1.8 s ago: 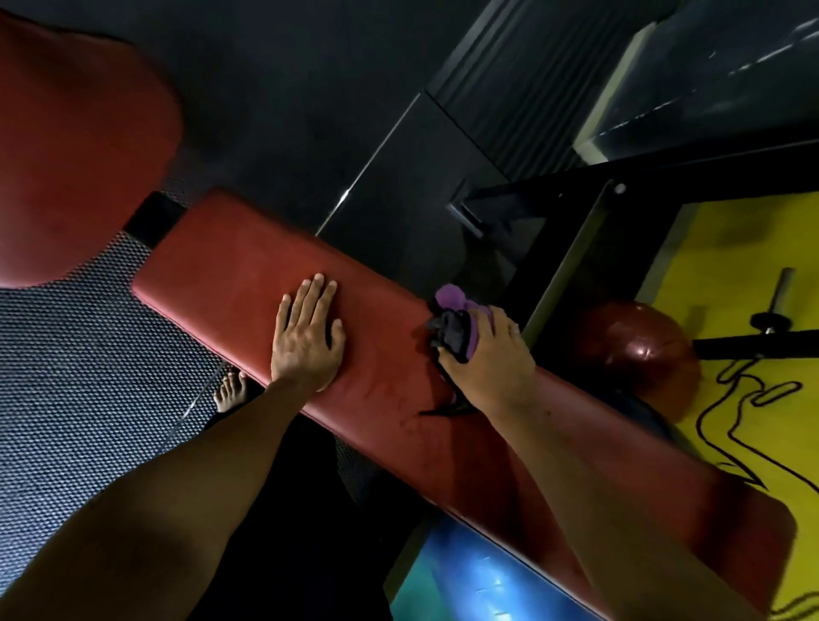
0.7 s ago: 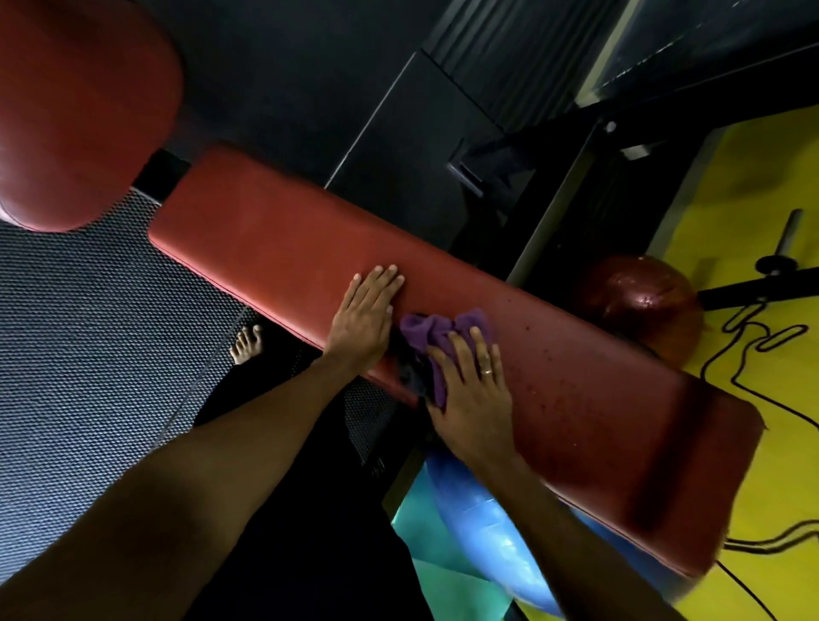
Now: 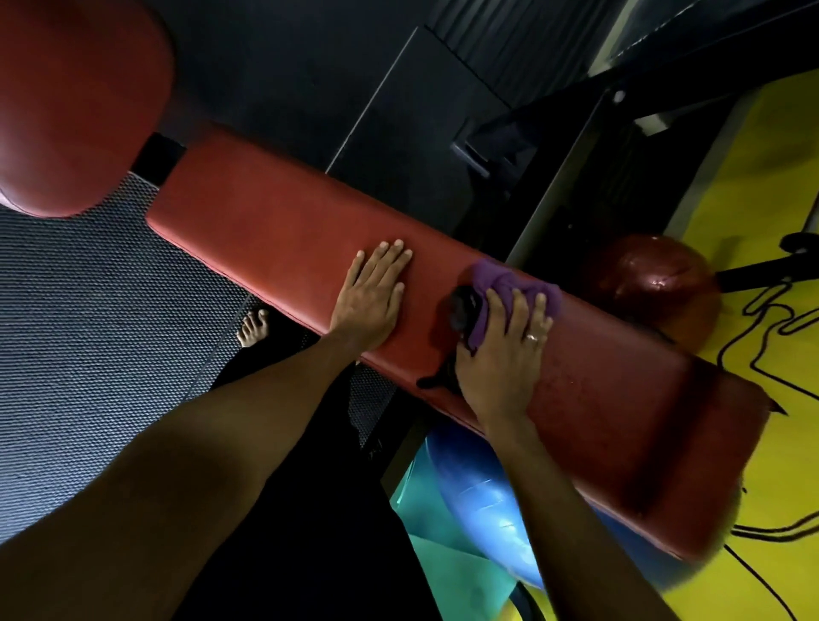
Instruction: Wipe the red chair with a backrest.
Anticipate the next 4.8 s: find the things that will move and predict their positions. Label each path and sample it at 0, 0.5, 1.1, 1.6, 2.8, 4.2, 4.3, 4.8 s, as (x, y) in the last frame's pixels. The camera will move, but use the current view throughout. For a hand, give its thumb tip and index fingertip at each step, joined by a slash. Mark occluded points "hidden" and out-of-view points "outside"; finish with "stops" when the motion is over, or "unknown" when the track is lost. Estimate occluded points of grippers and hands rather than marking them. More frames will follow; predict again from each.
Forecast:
purple and black cloth: (493, 307) (478, 386) (528, 396) (442, 314) (564, 303) (658, 336) (680, 351) (664, 449)
left hand: (397, 282)/(402, 250) (397, 283)/(402, 250) (398, 284)/(400, 251) (406, 287)/(413, 257) (497, 285)/(505, 260) (574, 313)/(579, 299) stops
right hand: (458, 345)/(493, 297) (459, 428)/(481, 379) (500, 424)/(551, 396) (411, 360)/(435, 306) (528, 330)/(571, 300) (616, 334)/(647, 334) (631, 342)/(664, 344) (627, 417)/(678, 439)

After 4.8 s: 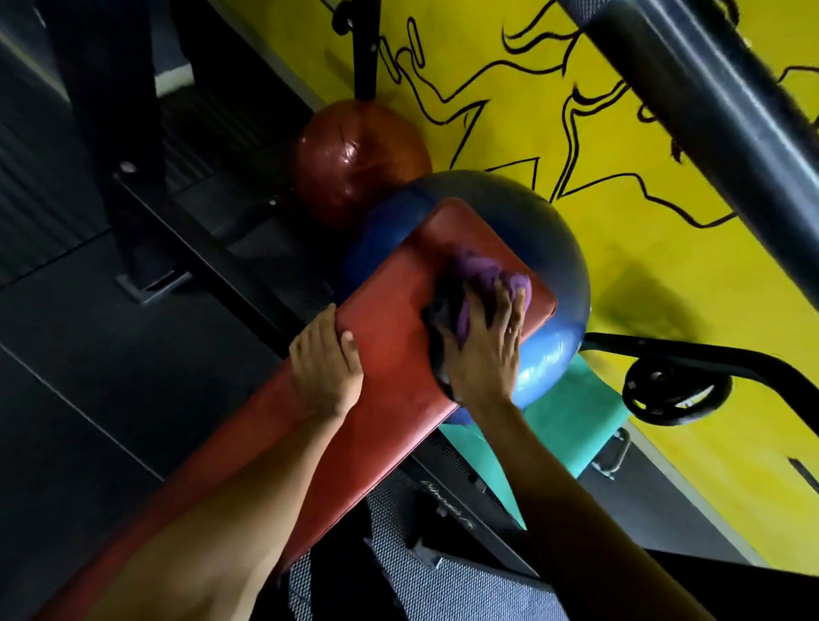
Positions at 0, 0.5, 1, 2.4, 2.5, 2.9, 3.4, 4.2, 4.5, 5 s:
purple and black cloth: (471, 301) (472, 344) (467, 369) (475, 255) (448, 227) (459, 302) (411, 234) (432, 288) (428, 315) (324, 413)
left hand: (341, 330)/(331, 311) (342, 334)/(327, 308) (380, 313)/(370, 276) (391, 301)/(376, 265) (391, 302)/(376, 266) (390, 301)/(376, 266) (392, 302)/(376, 273) (382, 324)/(371, 290) (341, 365)/(337, 342) (166, 473)/(160, 430)
right hand: (439, 320)/(466, 284) (458, 373)/(473, 331) (424, 377)/(486, 353) (465, 254)/(484, 217) (435, 238)/(452, 202) (460, 347)/(454, 296) (397, 264)/(403, 236) (410, 330)/(423, 295) (410, 351)/(418, 317) (330, 422)/(305, 372)

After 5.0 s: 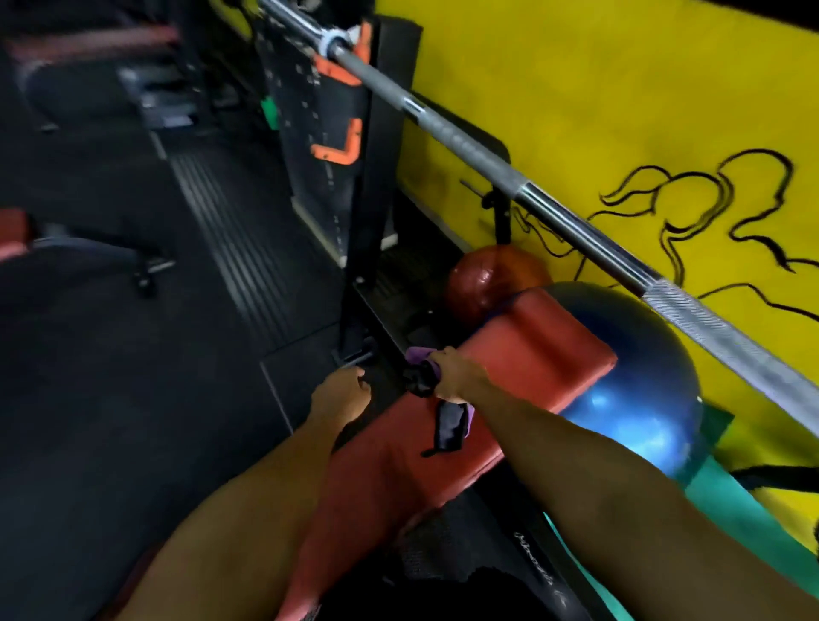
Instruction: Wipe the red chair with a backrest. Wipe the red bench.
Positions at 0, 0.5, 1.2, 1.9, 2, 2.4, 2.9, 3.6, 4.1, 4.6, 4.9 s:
purple and black cloth: (433, 384) (345, 485) outside hidden hidden hidden hidden hidden hidden hidden hidden
left hand: (359, 384)/(358, 372) (223, 574)/(219, 552) unknown
right hand: (435, 387)/(426, 361) (362, 497)/(332, 466) outside unknown

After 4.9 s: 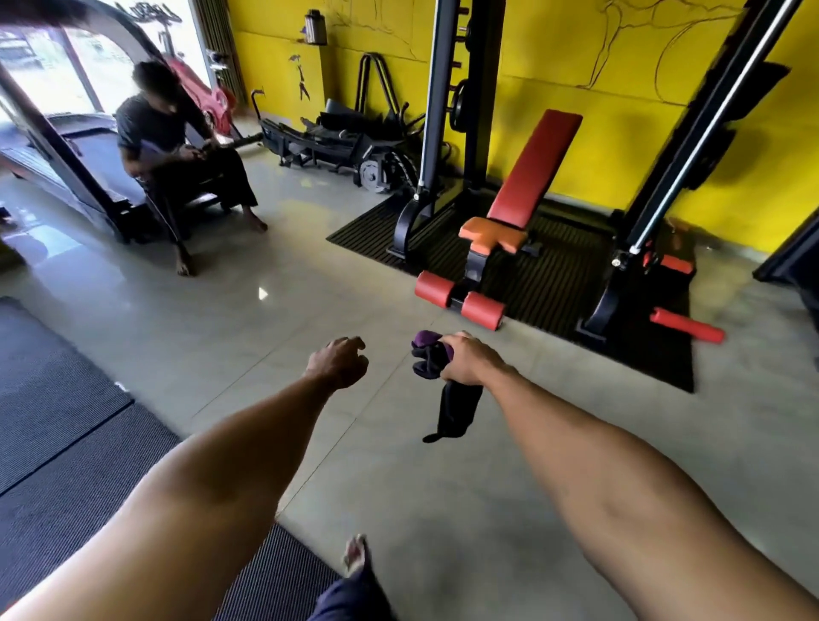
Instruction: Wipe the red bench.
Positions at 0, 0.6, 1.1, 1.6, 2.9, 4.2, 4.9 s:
purple and black cloth: (442, 368) (429, 262) (426, 222) (432, 189) (501, 131) (552, 110) (572, 118)
left hand: (360, 356)/(362, 343) (382, 245)/(384, 242) (394, 210)/(395, 210) (403, 182)/(405, 184) (485, 122)/(488, 124) (540, 110)/(543, 112) (555, 109)/(557, 115)
right hand: (447, 376)/(439, 347) (431, 265)/(430, 252) (428, 222)/(427, 215) (432, 191)/(435, 188) (501, 131)/(507, 127) (549, 113)/(561, 106) (570, 112)/(578, 113)

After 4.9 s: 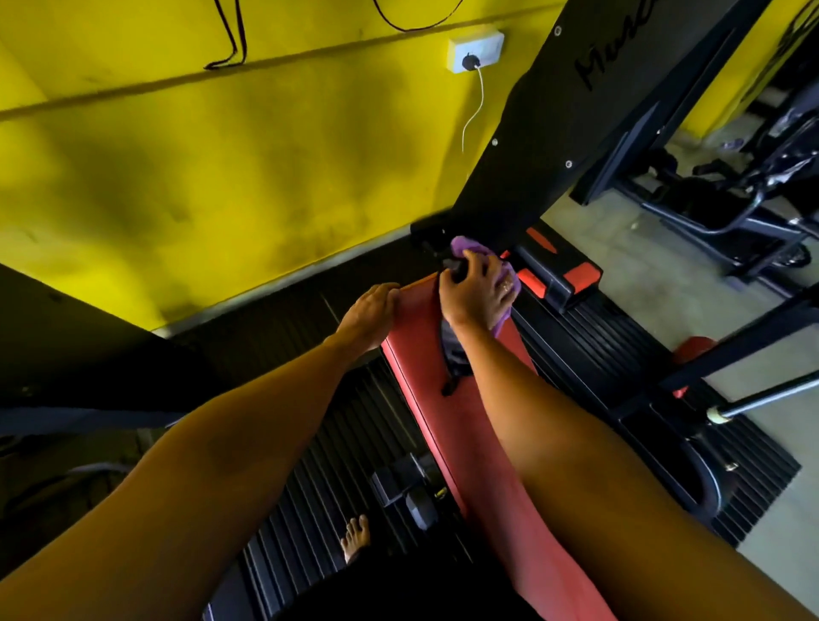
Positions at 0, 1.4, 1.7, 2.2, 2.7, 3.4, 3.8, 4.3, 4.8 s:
purple and black cloth: (471, 288) (431, 296) (456, 287) (496, 343) (493, 333) (495, 382) (464, 341) (468, 358) (481, 363)
left hand: (395, 289)/(398, 289) (399, 285)/(408, 292) (414, 283)/(417, 278) (456, 282)/(442, 266) (456, 282)/(441, 266) (454, 295)/(445, 264) (443, 320)/(463, 295) (440, 335)/(464, 314) (441, 333)/(466, 311)
right hand: (449, 275)/(465, 257) (405, 322)/(420, 297) (431, 287)/(450, 263) (488, 316)/(515, 311) (482, 319)/(510, 310) (478, 376)/(506, 366) (437, 346)/(465, 335) (444, 344)/(473, 347) (458, 349)/(491, 349)

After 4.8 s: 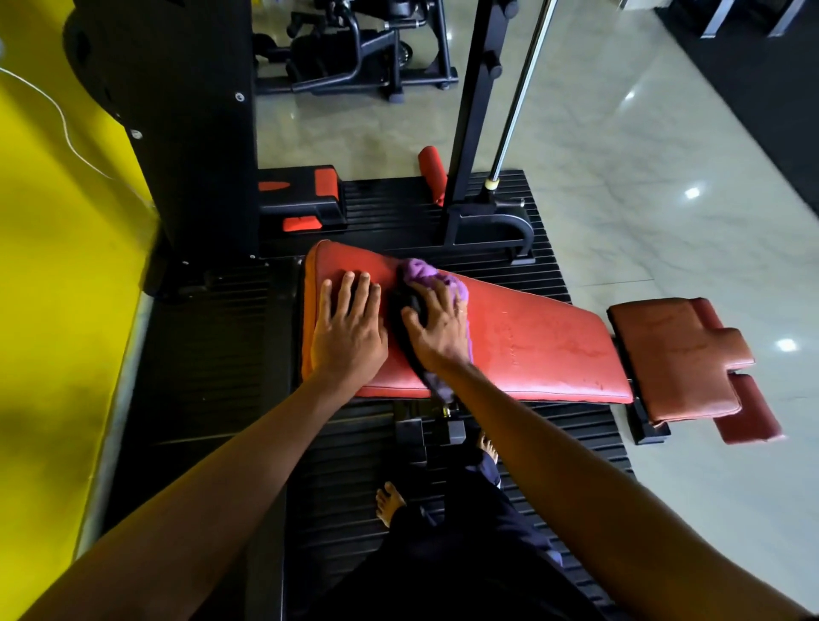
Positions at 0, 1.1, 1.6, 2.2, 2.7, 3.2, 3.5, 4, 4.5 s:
purple and black cloth: (426, 305) (416, 341) (473, 353) (509, 329) (513, 328) (520, 327) (491, 292) (524, 309) (522, 315)
left hand: (381, 323)/(371, 287) (381, 322)/(372, 283) (381, 323)/(371, 293) (425, 314)/(416, 280) (441, 306)/(432, 275) (472, 297)/(457, 272) stops
right hand: (406, 316)/(413, 289) (397, 404)/(412, 327) (450, 392)/(471, 329) (491, 322)/(507, 302) (506, 339)/(513, 313) (512, 335)/(522, 308) (472, 277)/(473, 272) (490, 272)/(495, 280) (506, 282)/(513, 280)

